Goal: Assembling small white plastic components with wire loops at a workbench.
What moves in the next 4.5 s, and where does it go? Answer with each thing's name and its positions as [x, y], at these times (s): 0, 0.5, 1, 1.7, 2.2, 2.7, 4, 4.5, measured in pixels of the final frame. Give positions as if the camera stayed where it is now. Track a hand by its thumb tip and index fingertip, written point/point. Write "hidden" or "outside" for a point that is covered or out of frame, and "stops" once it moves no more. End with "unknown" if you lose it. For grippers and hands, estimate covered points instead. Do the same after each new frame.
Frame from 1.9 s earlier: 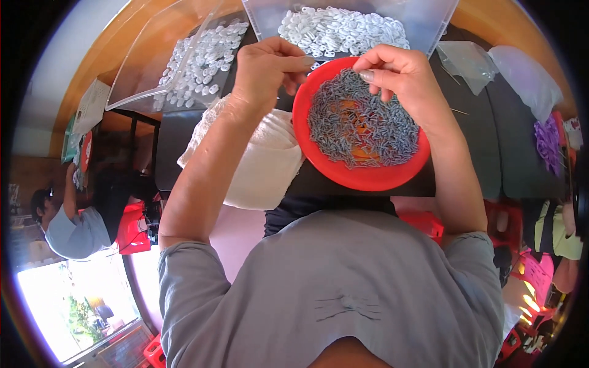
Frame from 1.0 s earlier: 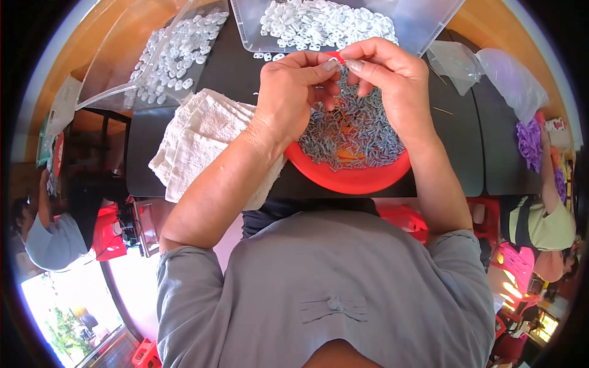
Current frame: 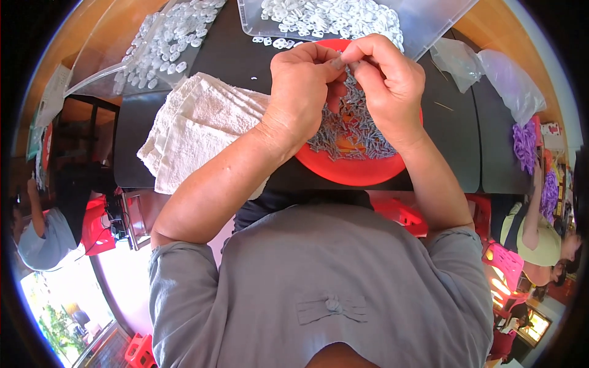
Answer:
gray wire loop: [348, 67] [347, 53] [349, 54] [347, 59] [342, 58] hidden hidden hidden
white oval plastic piece with holes: hidden hidden hidden hidden hidden hidden [360, 12] [347, 23]
left hand: [341, 58]/[343, 63] [334, 53]/[337, 59] [343, 54]/[343, 61] [344, 58]/[341, 66] [338, 56]/[336, 67] [330, 55]/[330, 64] [330, 53]/[332, 62] [300, 29]/[314, 29]
right hand: [357, 58]/[348, 54] [364, 51]/[355, 44] [365, 53]/[358, 46] [364, 60]/[353, 49] [363, 60]/[356, 48] [369, 23]/[371, 14] [358, 16]/[357, 7] [321, 71]/[305, 59]

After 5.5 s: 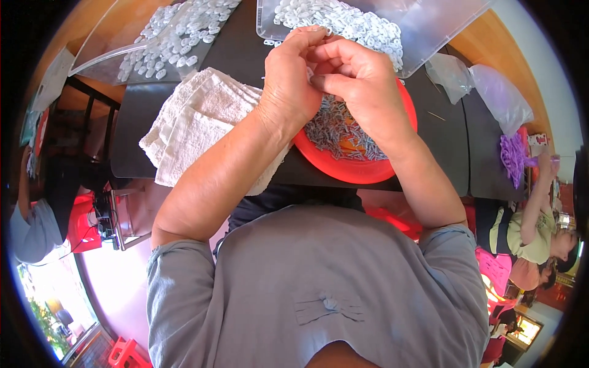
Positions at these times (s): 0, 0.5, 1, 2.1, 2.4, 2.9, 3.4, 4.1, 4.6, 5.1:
white oval plastic piece with holes: [310, 74] [342, 62] [369, 52] [362, 53] [362, 53] [371, 66] [367, 71] [361, 75] [368, 69] [314, 22]
left hand: [310, 32]/[326, 33] [323, 39]/[335, 44] [351, 52]/[351, 59] [354, 58]/[354, 64] [358, 58]/[356, 62] [375, 82]/[373, 59] [377, 83]/[373, 65] [370, 83]/[361, 70] [377, 83]/[374, 66] [313, 25]/[304, 11]
right hand: [316, 76]/[309, 62] [349, 64]/[344, 55] [382, 52]/[375, 43] [377, 55]/[368, 45] [375, 56]/[365, 55] [386, 60]/[370, 72] [380, 63]/[370, 82] [378, 71]/[366, 87] [384, 59]/[375, 79] [355, 88]/[360, 92]

